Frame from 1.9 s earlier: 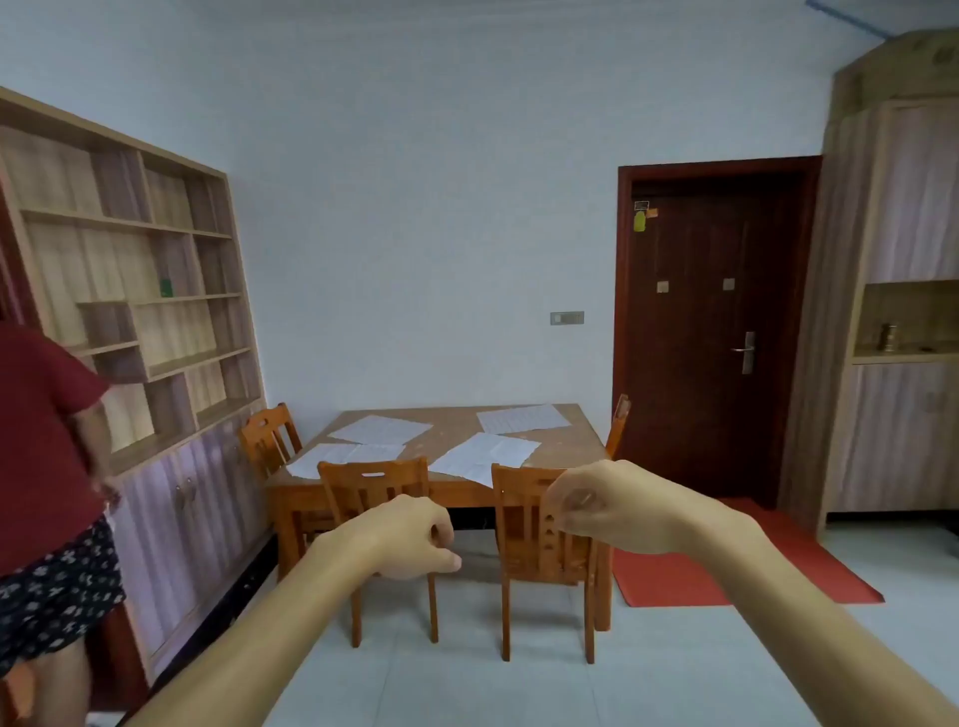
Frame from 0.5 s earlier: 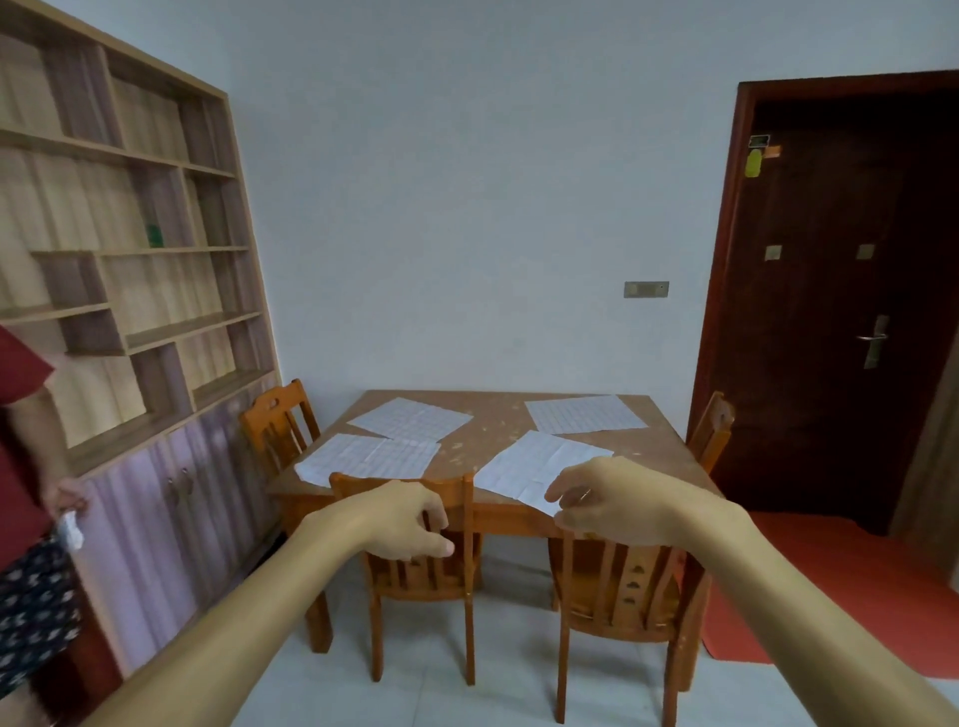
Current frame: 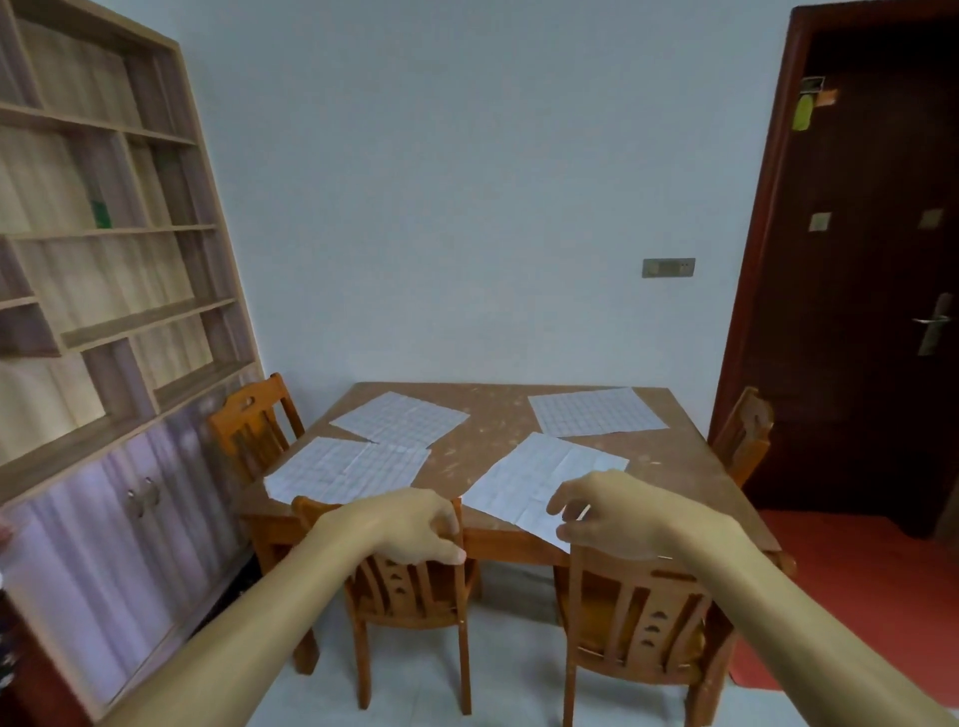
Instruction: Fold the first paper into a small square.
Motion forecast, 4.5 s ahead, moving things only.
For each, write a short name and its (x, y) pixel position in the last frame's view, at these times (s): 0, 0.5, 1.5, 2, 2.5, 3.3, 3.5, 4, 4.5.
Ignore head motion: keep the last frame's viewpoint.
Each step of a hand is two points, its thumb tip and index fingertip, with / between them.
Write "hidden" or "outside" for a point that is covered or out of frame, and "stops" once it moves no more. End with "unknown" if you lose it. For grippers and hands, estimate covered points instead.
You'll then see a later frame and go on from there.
left hand: (469, 552)/(460, 533) (465, 451)/(464, 444) (538, 440)/(535, 442) (541, 481)/(541, 480) (532, 531)/(552, 507) (539, 527)/(543, 523) (551, 499)/(553, 500) (511, 503)/(510, 504) (509, 462)/(503, 471)
right hand: (559, 527)/(546, 509) (524, 444)/(521, 439) (578, 441)/(572, 436) (577, 477)/(568, 472) (576, 517)/(568, 511) (569, 527)/(567, 510) (565, 520)/(566, 500) (607, 495)/(604, 491) (616, 484)/(621, 479)

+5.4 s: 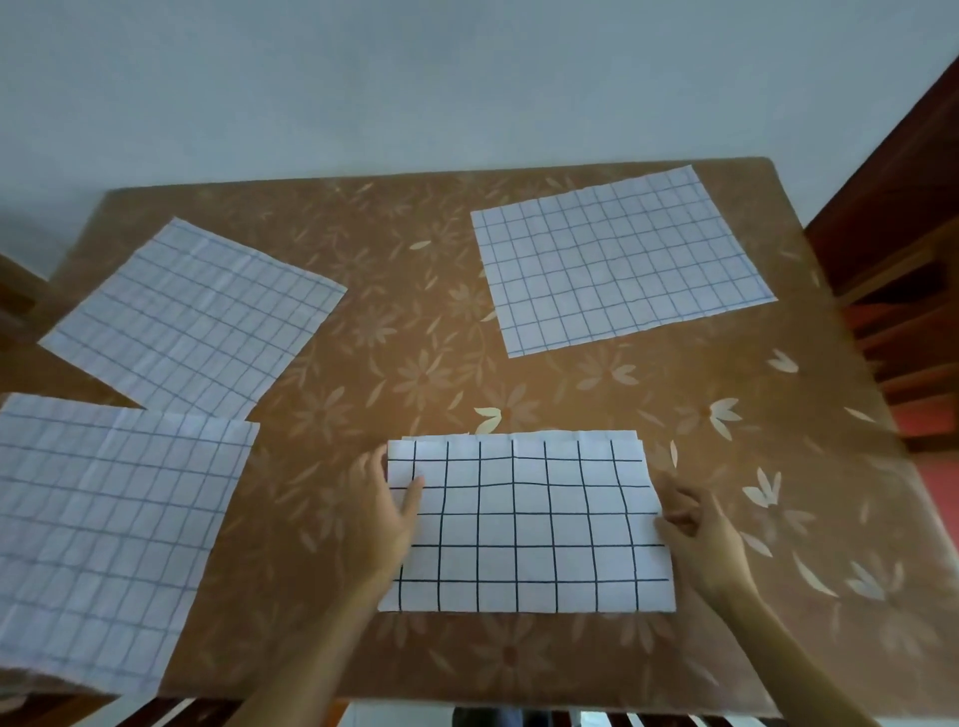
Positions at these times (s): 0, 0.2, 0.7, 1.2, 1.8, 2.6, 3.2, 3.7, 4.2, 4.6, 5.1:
white grid-patterned sheet: (523, 522) (523, 521) (524, 523) (522, 521) (516, 517) (516, 516) (525, 558) (523, 578) (530, 599) (528, 582) (525, 575)
left hand: (418, 476)/(390, 452) (478, 528)/(472, 490) (508, 557)/(506, 513) (490, 568)/(467, 510) (599, 625)/(589, 601) (569, 617)/(583, 601) (587, 698)/(595, 663) (513, 682)/(525, 681) (473, 667)/(462, 693) (460, 640)/(455, 627) (454, 645)/(438, 642)
right hand: (659, 523)/(672, 486) (651, 516)/(668, 483) (530, 546)/(524, 493) (553, 546)/(567, 499) (644, 579)/(634, 535) (660, 699)/(658, 611) (642, 716)/(626, 694) (668, 715)/(650, 690) (633, 717)/(631, 666) (622, 624)/(622, 623) (612, 599)/(612, 586)

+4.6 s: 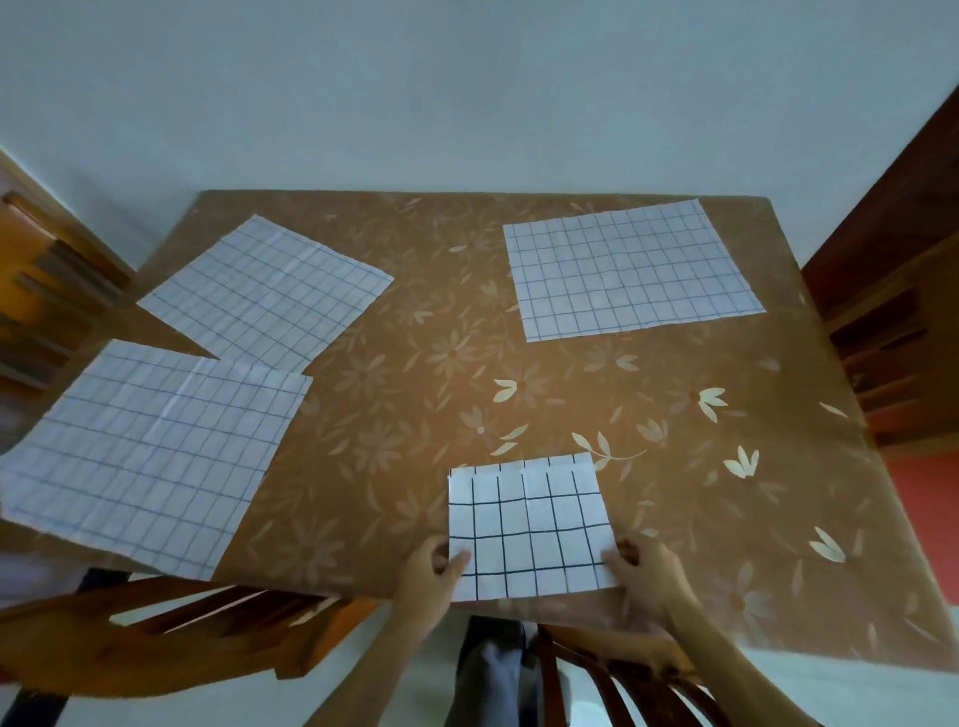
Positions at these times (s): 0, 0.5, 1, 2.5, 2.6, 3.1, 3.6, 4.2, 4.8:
white grid-patterned sheet: (529, 528) (526, 518) (524, 518) (525, 516) (526, 515) (564, 504) (562, 529) (572, 524) (562, 552)
left hand: (468, 554)/(465, 546) (462, 559)/(449, 555) (525, 546)/(526, 509) (556, 585)/(557, 558) (542, 582)/(553, 549) (545, 520)/(551, 524) (540, 527)/(543, 511) (512, 523)/(525, 509) (513, 532)/(524, 512)
right hand: (607, 552)/(607, 553) (600, 532)/(602, 525) (590, 532)/(608, 501) (605, 580)/(599, 567) (600, 564)/(595, 554) (625, 537)/(643, 483) (620, 526)/(602, 511) (625, 537)/(609, 523) (614, 529)/(601, 524)

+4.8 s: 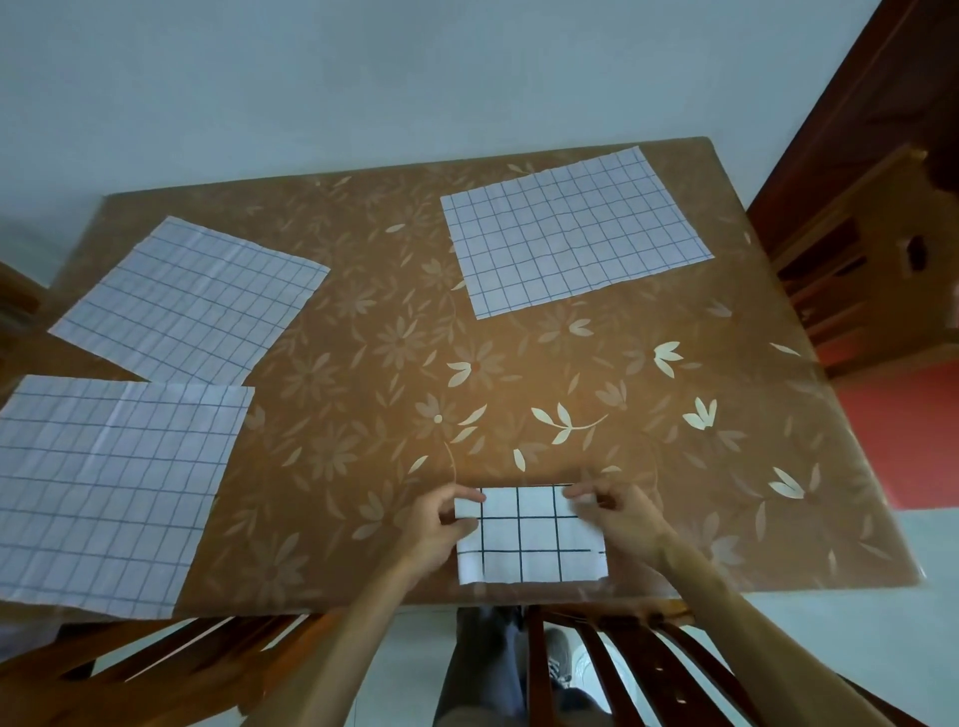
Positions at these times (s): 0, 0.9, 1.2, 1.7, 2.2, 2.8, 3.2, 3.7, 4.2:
white grid-patterned sheet: (529, 534) (521, 518) (522, 520) (522, 526) (523, 524) (514, 523) (522, 511) (518, 507) (511, 515)
left hand: (478, 521)/(486, 500) (499, 528)/(493, 506) (479, 504)/(481, 491) (487, 510)/(487, 489) (481, 533)/(472, 532) (453, 542)/(468, 517) (471, 536)/(463, 475) (487, 513)/(487, 531) (486, 543)/(492, 535)
right hand: (579, 503)/(565, 499) (529, 541)/(539, 498) (558, 513)/(566, 484) (564, 532)/(567, 488) (524, 603)/(512, 532) (535, 559)/(531, 549) (546, 528)/(553, 541) (549, 512)/(556, 520) (543, 507)/(551, 518)

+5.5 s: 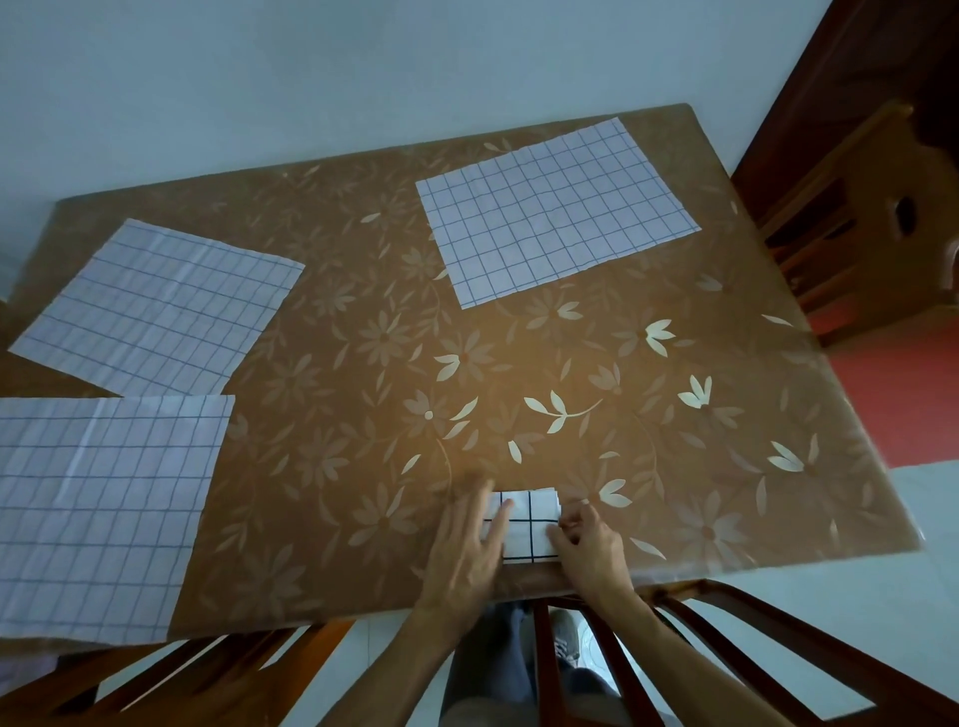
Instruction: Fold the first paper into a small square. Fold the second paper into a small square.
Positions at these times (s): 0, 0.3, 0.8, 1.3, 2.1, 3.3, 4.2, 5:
white grid-patterned sheet: (73, 510) (73, 510) (73, 510) (73, 510) (73, 510) (78, 508) (115, 502) (145, 544)
left hand: (502, 568)/(500, 503) (507, 593)/(511, 511) (509, 565)/(488, 511) (507, 555)/(491, 499) (393, 598)/(393, 591) outside/(19, 644) (112, 647)/(115, 591) (44, 667)/(58, 644)
right hand: (555, 525)/(563, 522) (551, 533)/(553, 505) (528, 552)/(538, 504) (537, 561)/(548, 514) (478, 561)/(471, 547) (92, 665)/(98, 615) (153, 690)/(148, 633) (178, 613)/(180, 575)

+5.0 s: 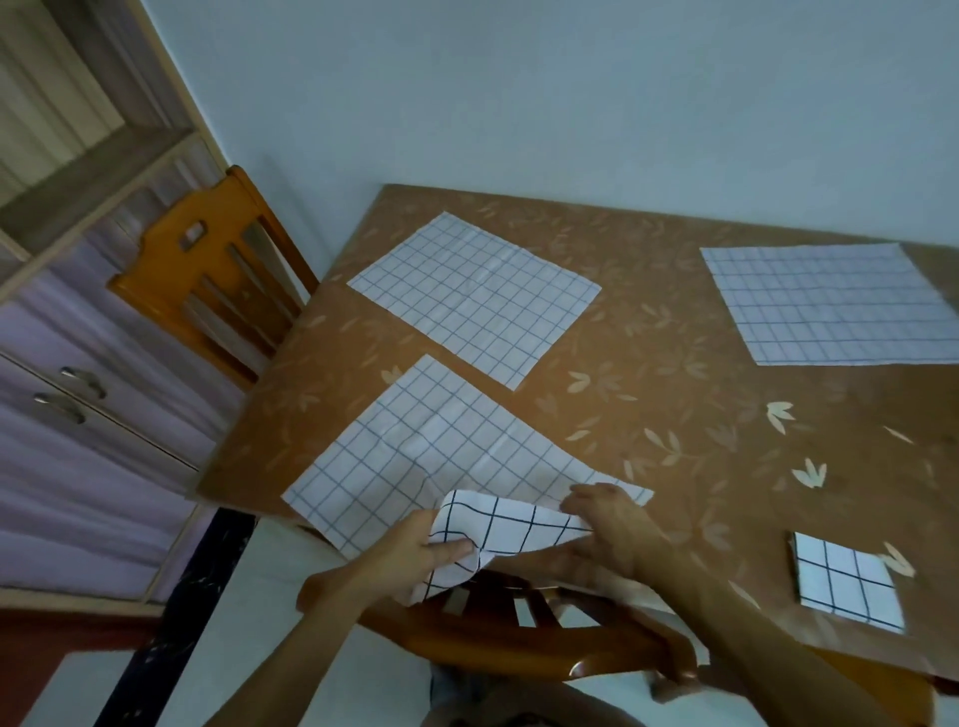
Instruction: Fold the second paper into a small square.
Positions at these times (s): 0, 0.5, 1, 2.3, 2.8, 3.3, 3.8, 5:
white grid-patterned sheet: (453, 477) (519, 493) (517, 485) (521, 475) stops
right hand: (568, 541)/(557, 510) (592, 551)/(591, 530) (608, 535)/(606, 534) (625, 503)/(635, 490) (637, 498)/(643, 490) (634, 488)/(648, 481) (537, 497)/(540, 473) (569, 516)/(564, 499)

